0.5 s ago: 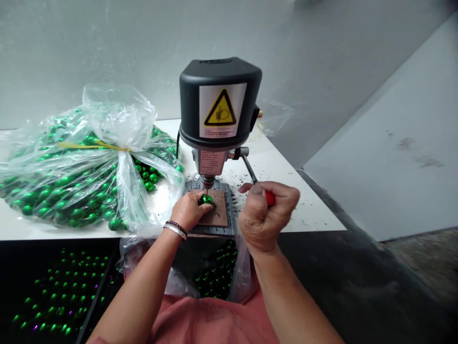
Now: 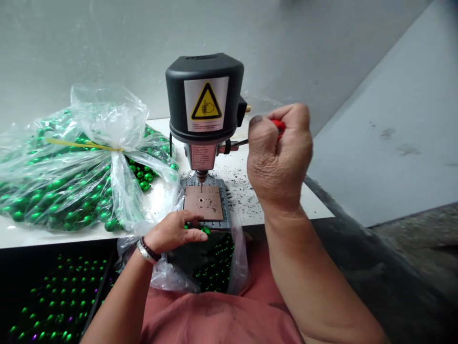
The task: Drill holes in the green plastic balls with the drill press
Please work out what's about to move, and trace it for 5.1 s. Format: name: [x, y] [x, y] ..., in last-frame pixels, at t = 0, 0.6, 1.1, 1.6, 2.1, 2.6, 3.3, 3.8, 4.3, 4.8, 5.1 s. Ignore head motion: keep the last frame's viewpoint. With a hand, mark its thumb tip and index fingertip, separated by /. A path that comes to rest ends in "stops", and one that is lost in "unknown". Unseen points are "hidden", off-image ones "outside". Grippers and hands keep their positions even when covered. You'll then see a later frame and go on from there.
drill press lever with red knob: [278, 126] [276, 134] [275, 139] [275, 140] [274, 148] [265, 172] [254, 193] [277, 129] [275, 135] [275, 139] [274, 141]
shiny green plastic ball: [186, 227] [187, 204] [196, 198] [201, 198] [202, 197] [202, 197] [202, 199] [199, 223] hidden hidden hidden
shiny green plastic ball: hidden hidden hidden hidden hidden hidden hidden hidden hidden [166, 187] [189, 197]
left hand: [206, 231]/[205, 219] [193, 206]/[191, 195] [198, 201]/[195, 190] [207, 201]/[206, 193] [206, 201]/[204, 192] [207, 201]/[204, 192] [206, 201]/[204, 192] [202, 229]/[201, 210] [151, 181]/[150, 173] [168, 184]/[170, 187] [195, 198]/[193, 195]
right hand: [259, 117]/[261, 132] [258, 124]/[260, 134] [257, 128]/[262, 136] [258, 129]/[261, 138] [253, 138]/[260, 146] [249, 166]/[252, 170] [241, 183]/[245, 183] [257, 119]/[260, 129] [254, 126]/[259, 133] [256, 130]/[260, 138] [257, 131]/[260, 139]

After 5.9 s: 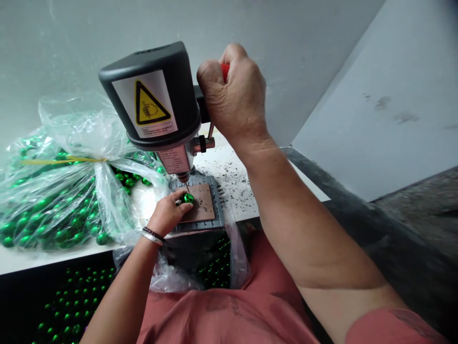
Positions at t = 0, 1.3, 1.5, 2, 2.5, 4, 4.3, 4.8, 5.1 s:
drill press lever with red knob: [225, 72] [234, 173] [234, 176] [235, 182] [235, 119] [225, 71] [225, 72] [227, 73] [232, 89]
right hand: [201, 61]/[222, 78] [219, 163]/[223, 168] [218, 168]/[222, 170] [220, 177]/[223, 175] [213, 116]/[221, 129] [203, 64]/[223, 81] [204, 60]/[221, 80] [202, 64]/[222, 79] [205, 78]/[225, 91]

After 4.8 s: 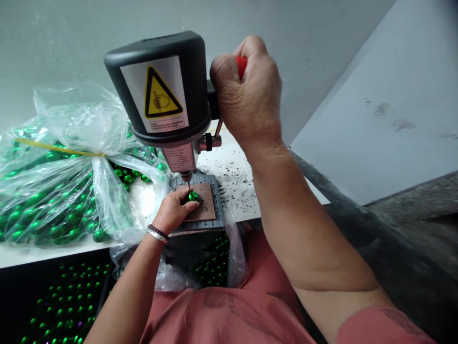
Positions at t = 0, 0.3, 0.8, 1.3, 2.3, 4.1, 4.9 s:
drill press lever with red knob: [241, 66] [248, 84] [248, 86] [250, 92] [243, 179] [250, 128] [249, 139]
left hand: [197, 202]/[195, 190] [196, 201]/[194, 191] [193, 199]/[194, 195] [196, 201]/[195, 194] [196, 200]/[196, 192] [156, 179]/[156, 178] [157, 197]/[157, 191]
right hand: [214, 55]/[236, 72] [220, 69]/[240, 85] [221, 70]/[240, 89] [223, 77]/[241, 95] [228, 171]/[230, 172] [224, 120]/[234, 129] [224, 129]/[233, 134]

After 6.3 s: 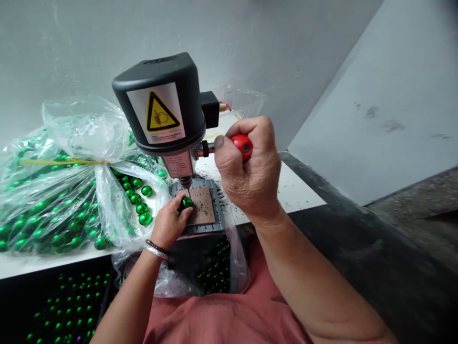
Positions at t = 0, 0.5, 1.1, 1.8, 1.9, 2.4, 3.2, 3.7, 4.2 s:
drill press lever with red knob: [241, 147] [229, 83] [229, 84] [240, 128] [242, 156] [239, 178] [238, 188] [240, 129] [242, 134]
shiny green plastic ball: [186, 204] [185, 201] [190, 201] [191, 201] [192, 201] [192, 201] [191, 200] [197, 251] hidden
shiny green plastic ball: hidden hidden hidden hidden hidden hidden hidden [175, 236] [175, 214]
left hand: [190, 207]/[187, 194] [188, 205]/[183, 193] [192, 205]/[189, 192] [195, 205]/[192, 197] [195, 205]/[194, 197] [195, 206]/[193, 198] [195, 206]/[192, 198] [196, 241]/[193, 222] [188, 218]/[182, 205]
right hand: [222, 138]/[225, 142] [211, 69]/[227, 92] [211, 70]/[225, 90] [221, 118]/[233, 130] [222, 146]/[233, 151] [223, 170]/[229, 173] [224, 186]/[227, 182] [222, 121]/[226, 136] [222, 125]/[228, 136]

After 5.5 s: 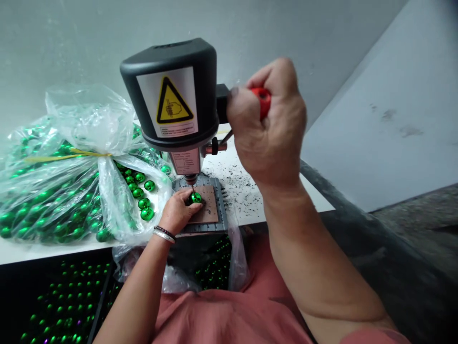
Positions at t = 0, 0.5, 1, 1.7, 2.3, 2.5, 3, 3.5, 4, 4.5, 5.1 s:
drill press lever with red knob: [260, 101] [254, 173] [250, 187] [262, 113] [262, 117] [261, 121] [262, 127] [261, 135] [261, 138] [254, 76] [252, 70]
shiny green plastic ball: [195, 198] [196, 198] [196, 199] [191, 207] hidden hidden hidden hidden hidden hidden hidden
shiny green plastic ball: [144, 204] [144, 204] [144, 204] [144, 204] [153, 202] [156, 202] [165, 201] [184, 206] [187, 210] [186, 200] [193, 197]
shiny green plastic ball: [147, 214] [147, 214] [147, 214] [147, 214] [153, 216] [156, 216] [162, 217] [172, 226] [176, 230] [177, 219] hidden
left hand: [201, 204]/[199, 193] [200, 204]/[198, 191] [201, 203]/[198, 198] [194, 214]/[192, 200] [162, 204]/[162, 196] [155, 201]/[152, 194] [161, 194]/[167, 187] [182, 208]/[185, 195] [186, 207]/[188, 205] [192, 199]/[181, 197] [196, 201]/[191, 192]
right hand: [237, 89]/[249, 106] [237, 167]/[235, 170] [234, 179]/[233, 178] [239, 101]/[241, 123] [235, 110]/[240, 123] [235, 112]/[239, 123] [239, 116]/[241, 131] [236, 125]/[244, 136] [237, 127]/[243, 138] [226, 68]/[248, 84] [229, 55]/[248, 78]

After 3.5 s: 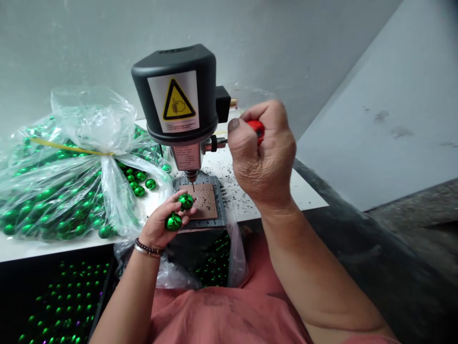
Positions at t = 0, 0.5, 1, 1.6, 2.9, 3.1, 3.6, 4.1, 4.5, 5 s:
drill press lever with red knob: [255, 131] [255, 134] [249, 80] [247, 75] [247, 177] [245, 183] [254, 107] [254, 110] [254, 109] [254, 88]
shiny green plastic ball: [185, 202] [188, 206] [187, 196] [193, 195] [195, 196] [195, 195] [195, 209] hidden hidden hidden
shiny green plastic ball: [173, 222] [177, 225] [179, 214] hidden hidden hidden hidden [175, 208] [183, 203] [190, 198]
left hand: [183, 204]/[186, 192] [187, 203]/[189, 201] [193, 195]/[182, 194] [197, 199]/[191, 190] [200, 201]/[195, 198] [199, 201]/[193, 200] [201, 216]/[198, 211] [170, 187]/[176, 200] [190, 206]/[186, 197] [192, 200]/[192, 192]
right hand: [233, 122]/[241, 133] [235, 124]/[240, 135] [224, 72]/[244, 87] [227, 61]/[244, 81] [233, 172]/[234, 172] [229, 181]/[232, 178] [239, 92]/[240, 113] [236, 99]/[242, 116] [237, 99]/[242, 117] [234, 75]/[246, 96]

